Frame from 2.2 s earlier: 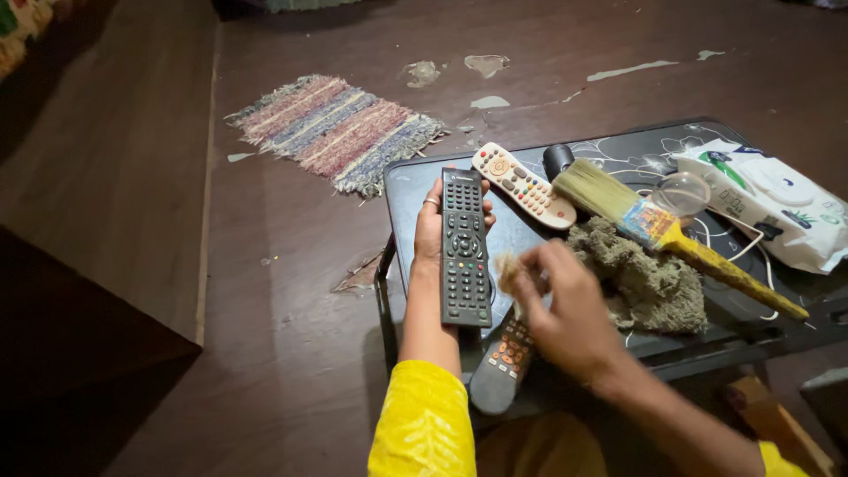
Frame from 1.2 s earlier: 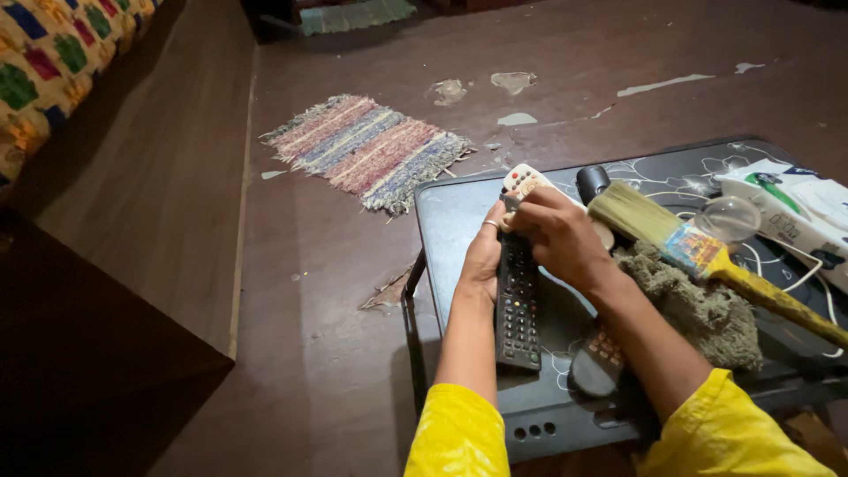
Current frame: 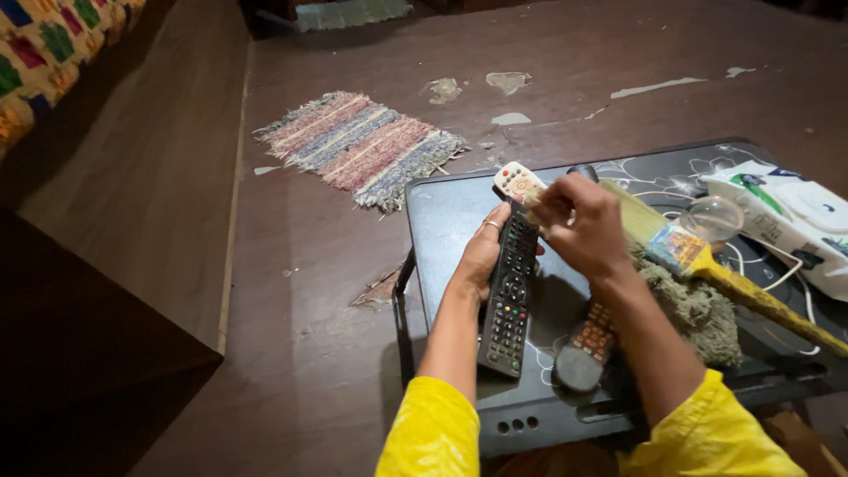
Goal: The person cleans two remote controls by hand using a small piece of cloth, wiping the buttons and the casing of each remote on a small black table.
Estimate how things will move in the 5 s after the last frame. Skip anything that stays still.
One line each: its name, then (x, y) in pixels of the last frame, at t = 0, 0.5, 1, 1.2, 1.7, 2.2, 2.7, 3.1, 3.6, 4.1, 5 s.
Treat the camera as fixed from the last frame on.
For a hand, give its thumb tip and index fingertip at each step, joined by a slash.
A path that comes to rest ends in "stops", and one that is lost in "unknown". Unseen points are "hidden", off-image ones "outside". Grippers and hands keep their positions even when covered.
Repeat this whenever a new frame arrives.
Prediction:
small crumpled beige cloth: (535, 209) (537, 224) (535, 230) (560, 190) (488, 227) (506, 228) (512, 212) (512, 225) (513, 242) (514, 249) (526, 210)
left hand: (504, 206)/(527, 204) (509, 205)/(529, 198) (482, 198)/(510, 185) (476, 199)/(510, 189) (480, 202)/(509, 197) (494, 204)/(520, 202) (494, 201)/(518, 198) (494, 203)/(519, 202) (492, 201)/(511, 196) (492, 202)/(514, 197) (498, 200)/(522, 195)
right hand: (533, 212)/(539, 205) (548, 220)/(547, 215) (542, 231)/(528, 214) (558, 195)/(558, 184) (504, 234)/(492, 228) (523, 237)/(519, 229) (528, 218)/(520, 209) (525, 255)/(501, 246) (519, 257)/(512, 236) (528, 257)/(525, 246) (541, 222)/(538, 210)

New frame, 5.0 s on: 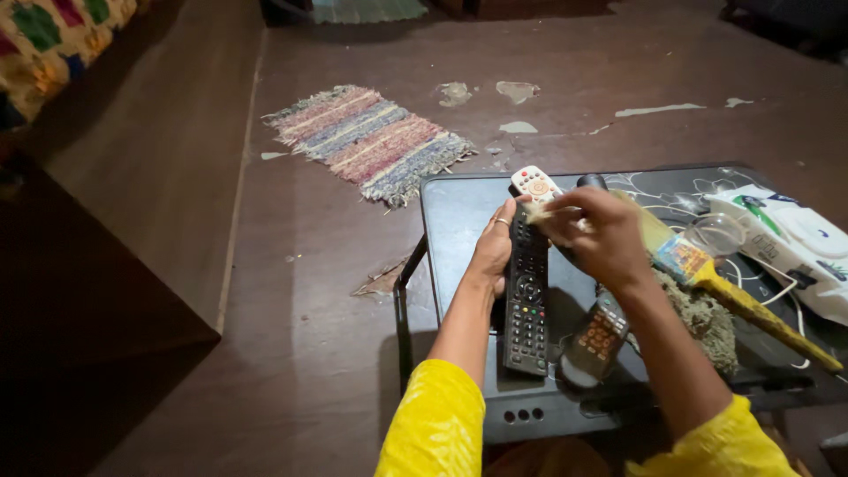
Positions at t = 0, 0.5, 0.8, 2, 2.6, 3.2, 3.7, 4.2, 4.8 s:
small crumpled beige cloth: (537, 212) (541, 227) (523, 218) (530, 235) (521, 237) (541, 220) (535, 209) (571, 218) (555, 215)
left hand: (508, 202)/(531, 199) (517, 204)/(536, 201) (511, 201)/(533, 200) (504, 210)/(527, 207) (502, 206)/(526, 200) (507, 204)/(527, 198) (523, 214)/(543, 222) (513, 205)/(548, 221) (516, 206)/(546, 223)
right hand: (550, 224)/(548, 212) (556, 239)/(551, 226) (538, 232)/(537, 219) (535, 242)/(534, 232) (540, 245)/(530, 231) (559, 230)/(559, 216) (561, 222)/(540, 198) (589, 226)/(583, 209) (586, 228)/(566, 209)

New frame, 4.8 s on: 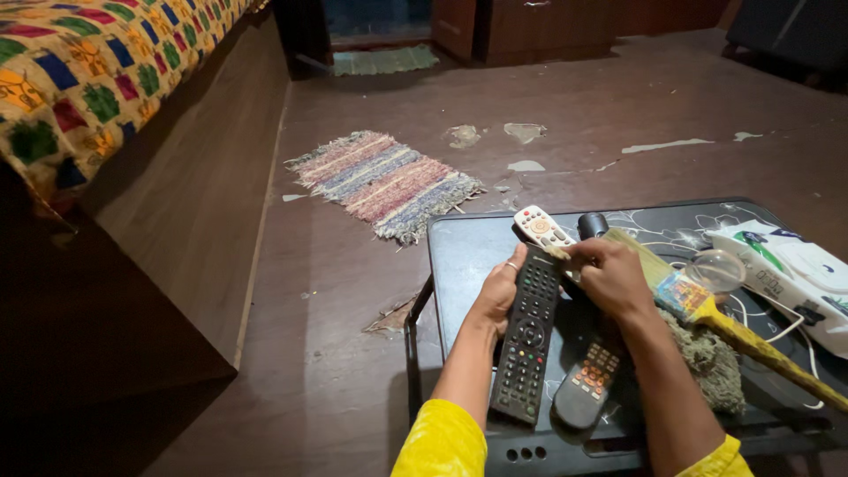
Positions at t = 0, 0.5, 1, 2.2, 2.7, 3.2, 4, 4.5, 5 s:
small crumpled beige cloth: (558, 252) (525, 286) (514, 289) (522, 256) (538, 281) (543, 308) (546, 312) (529, 321) (510, 307)
left hand: (520, 244)/(550, 260) (503, 234)/(535, 245) (502, 241)/(524, 245) (507, 239)/(532, 243) (505, 240)/(537, 253) (504, 238)/(541, 257) (495, 240)/(533, 253) stops
right hand: (588, 264)/(568, 246) (548, 289)/(526, 277) (530, 281)/(519, 282) (541, 265)/(530, 249) (569, 288)/(549, 275) (557, 320)/(546, 307) (566, 327)/(545, 317) (549, 346)/(525, 320) (531, 323)/(517, 309)

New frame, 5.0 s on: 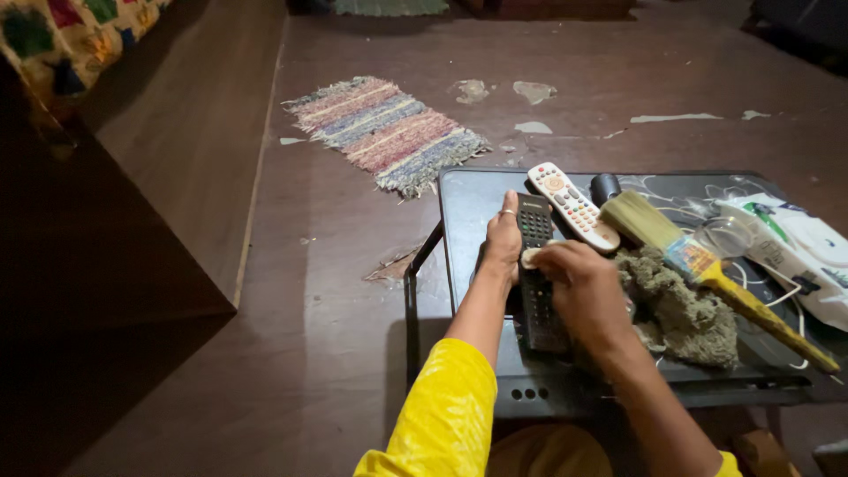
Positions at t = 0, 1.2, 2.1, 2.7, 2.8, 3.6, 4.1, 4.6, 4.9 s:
long black remote control: (537, 276) (524, 265) (529, 260) stops
small crumpled beige cloth: (530, 257) (573, 299) (559, 305) (553, 302) (565, 302) (547, 309) (548, 311) (578, 297) (544, 310)
left hand: (507, 193)/(541, 208) (487, 183)/(526, 195) (490, 183)/(505, 190) (496, 186)/(495, 192) stops
right hand: (550, 273)/(536, 259) (591, 317)/(580, 298) (574, 337)/(553, 315) (574, 325)/(560, 314) (581, 324)/(571, 311) (567, 347)/(546, 321) (561, 339)/(546, 323) (596, 318)/(581, 302) (557, 326)/(541, 313)

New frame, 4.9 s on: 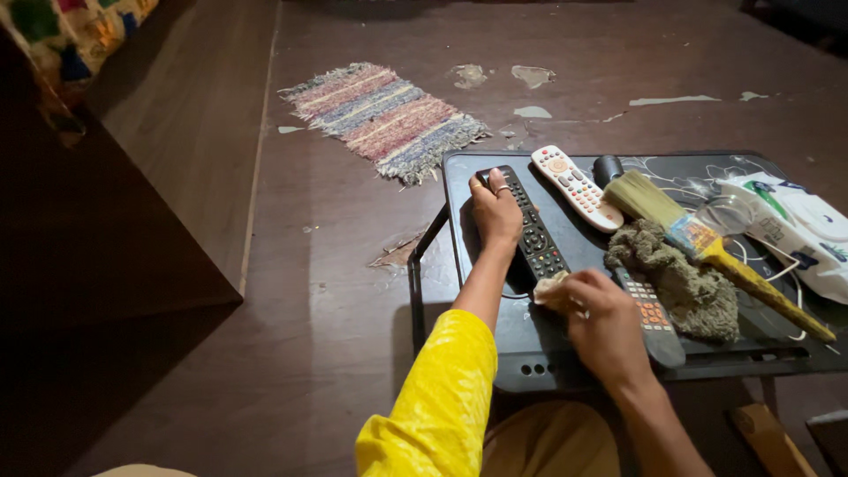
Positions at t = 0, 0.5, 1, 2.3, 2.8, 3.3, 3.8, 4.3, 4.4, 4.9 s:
small crumpled beige cloth: (550, 288) (534, 278) (558, 253) hidden (571, 259) (536, 256) (558, 297) (525, 253) (541, 257) (563, 242)
left hand: (496, 168)/(492, 174) (493, 168)/(488, 172) (494, 168)/(489, 173) (491, 167)/(486, 170) (492, 159)/(495, 170) (477, 164)/(487, 166) (467, 175)/(497, 162) (463, 176)/(483, 159) (471, 171)/(481, 157) (472, 175)/(481, 158)
right hand: (562, 303)/(546, 290) (556, 291)/(539, 281) (594, 274)/(569, 252) (540, 273)/(534, 261) (576, 273)/(572, 257) (554, 280)/(533, 269) (585, 329)/(553, 307) (551, 276)/(531, 260) (565, 277)/(545, 260) (589, 270)/(571, 248)

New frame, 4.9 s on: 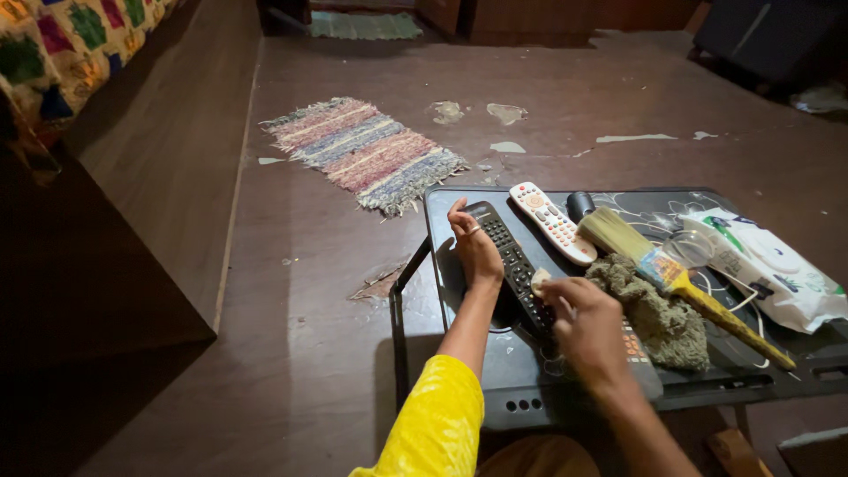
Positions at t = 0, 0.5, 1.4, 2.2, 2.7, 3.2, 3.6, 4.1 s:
long black remote control: (515, 272) (513, 269) (513, 256) (520, 285) (512, 273) (520, 277) (522, 292) (520, 293)
small crumpled beige cloth: (541, 281) (511, 289) (512, 273) (525, 226) (513, 261) (533, 302) (581, 348) (563, 347)
left hand: (453, 215)/(461, 198) (457, 211)/(469, 202) (456, 212)/(474, 197) (459, 218)/(486, 203) (455, 219)/(488, 206) stops
right hand: (566, 309)/(549, 287) (546, 319)/(513, 302) (532, 285)/(514, 274) (550, 230)/(536, 213) (541, 301)/(513, 277) (562, 344)/(534, 317) (605, 393)/(580, 364) (599, 394)/(574, 358)

